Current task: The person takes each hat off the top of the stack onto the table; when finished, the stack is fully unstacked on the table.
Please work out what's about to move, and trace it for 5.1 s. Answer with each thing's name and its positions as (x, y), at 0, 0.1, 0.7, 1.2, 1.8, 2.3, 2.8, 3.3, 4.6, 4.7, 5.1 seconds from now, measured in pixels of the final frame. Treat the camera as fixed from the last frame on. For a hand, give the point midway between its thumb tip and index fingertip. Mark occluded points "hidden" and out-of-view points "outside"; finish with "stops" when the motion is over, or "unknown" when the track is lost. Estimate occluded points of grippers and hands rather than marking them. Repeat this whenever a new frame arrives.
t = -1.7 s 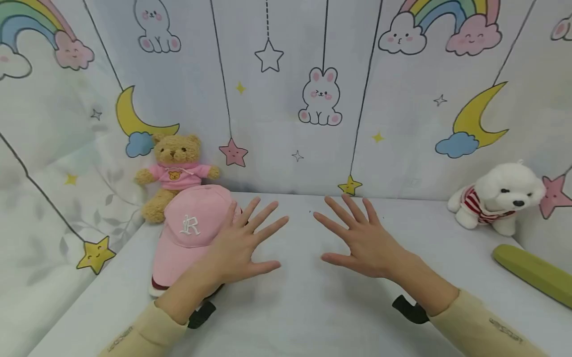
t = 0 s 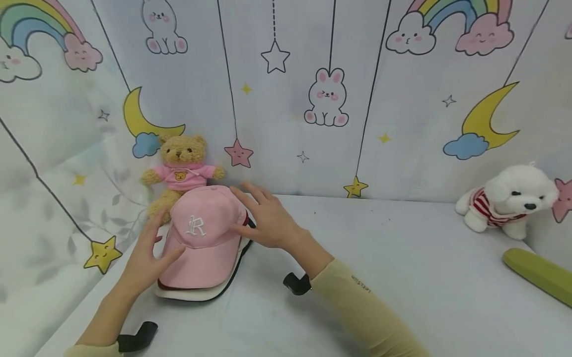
pink baseball cap: (202, 234) (202, 234) (201, 235) (202, 234) (200, 231) (198, 227) (203, 219) (204, 201) (295, 198) (298, 204) (299, 221)
left hand: (175, 228) (175, 229) (171, 238) (174, 245) (173, 243) (170, 238) (173, 230) (177, 211) (269, 204) (273, 210) (276, 225)
right hand: (232, 208) (230, 206) (223, 203) (224, 209) (222, 203) (224, 195) (226, 185) (226, 166) (318, 170) (321, 176) (321, 195)

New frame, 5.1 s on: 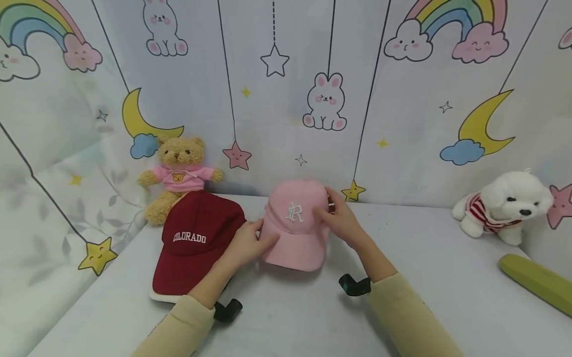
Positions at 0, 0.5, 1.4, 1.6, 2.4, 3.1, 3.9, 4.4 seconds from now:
pink baseball cap: (296, 224) (292, 233) (290, 234) (290, 235) (289, 233) (288, 230) (287, 223) (288, 219)
left hand: (273, 228) (270, 244) (271, 249) (271, 249) (267, 225) (255, 233) (220, 239) (202, 233)
right hand: (319, 198) (308, 210) (308, 211) (304, 213) (289, 228) (288, 226) (287, 217) (287, 212)

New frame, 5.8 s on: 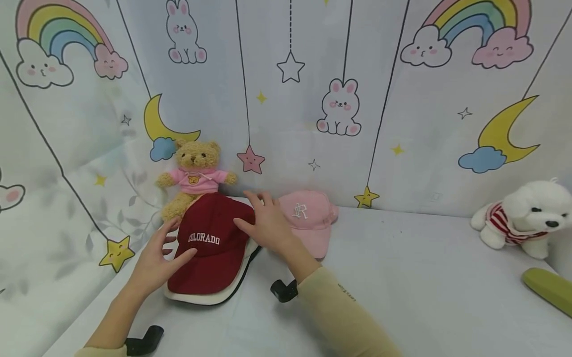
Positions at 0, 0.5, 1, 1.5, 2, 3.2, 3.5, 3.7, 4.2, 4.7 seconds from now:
dark red Colorado cap: (209, 243) (208, 243) (209, 243) (209, 242) (209, 234) (247, 205) (272, 205) (286, 206) (318, 204) (353, 204)
left hand: (187, 234) (184, 242) (185, 248) (185, 246) (186, 239) (226, 208) (248, 208) (263, 208) (295, 206) (329, 207)
right hand: (240, 206) (229, 217) (230, 221) (230, 217) (231, 210) (271, 183) (296, 184) (311, 186) (345, 184) (382, 184)

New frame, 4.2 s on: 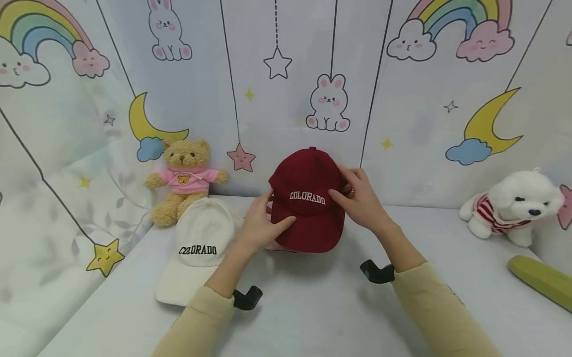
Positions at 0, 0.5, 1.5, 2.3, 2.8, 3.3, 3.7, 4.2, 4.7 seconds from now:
dark red Colorado cap: (307, 200) (342, 199) (362, 224) (361, 230) (361, 230) (361, 230) (360, 229) (360, 227) (359, 224)
left hand: (286, 203) (320, 203) (340, 227) (341, 235) (341, 229) (335, 223) (322, 228) (305, 234) (285, 236)
right hand: (335, 179) (371, 179) (388, 204) (382, 215) (375, 210) (364, 219) (362, 219) stops

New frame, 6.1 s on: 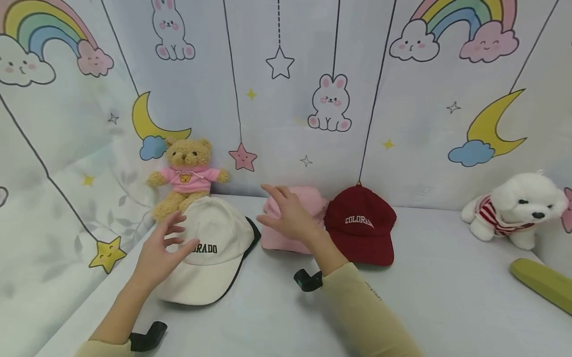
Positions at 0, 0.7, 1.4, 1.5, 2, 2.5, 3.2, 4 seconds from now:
white Colorado cap: (208, 250) (208, 250) (202, 250) (202, 251) (202, 250) (202, 246) (206, 233) (239, 217)
left hand: (191, 227) (178, 239) (179, 250) (179, 251) (180, 253) (181, 251) (185, 238) (214, 223)
right hand: (261, 201) (226, 211) (226, 227) (226, 227) (227, 228) (227, 221) (229, 205) (263, 188)

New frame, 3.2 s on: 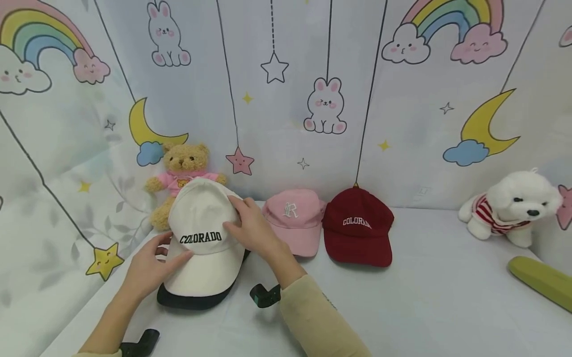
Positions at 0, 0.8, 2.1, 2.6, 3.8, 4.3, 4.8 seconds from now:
white Colorado cap: (203, 237) (236, 220) (324, 204) (363, 203) (436, 222) (432, 230) (430, 231)
left hand: (182, 243) (211, 227) (301, 212) (340, 210) (412, 230) (412, 245) (415, 250)
right hand: (227, 209) (260, 192) (350, 177) (394, 176) (467, 195) (458, 209) (456, 211)

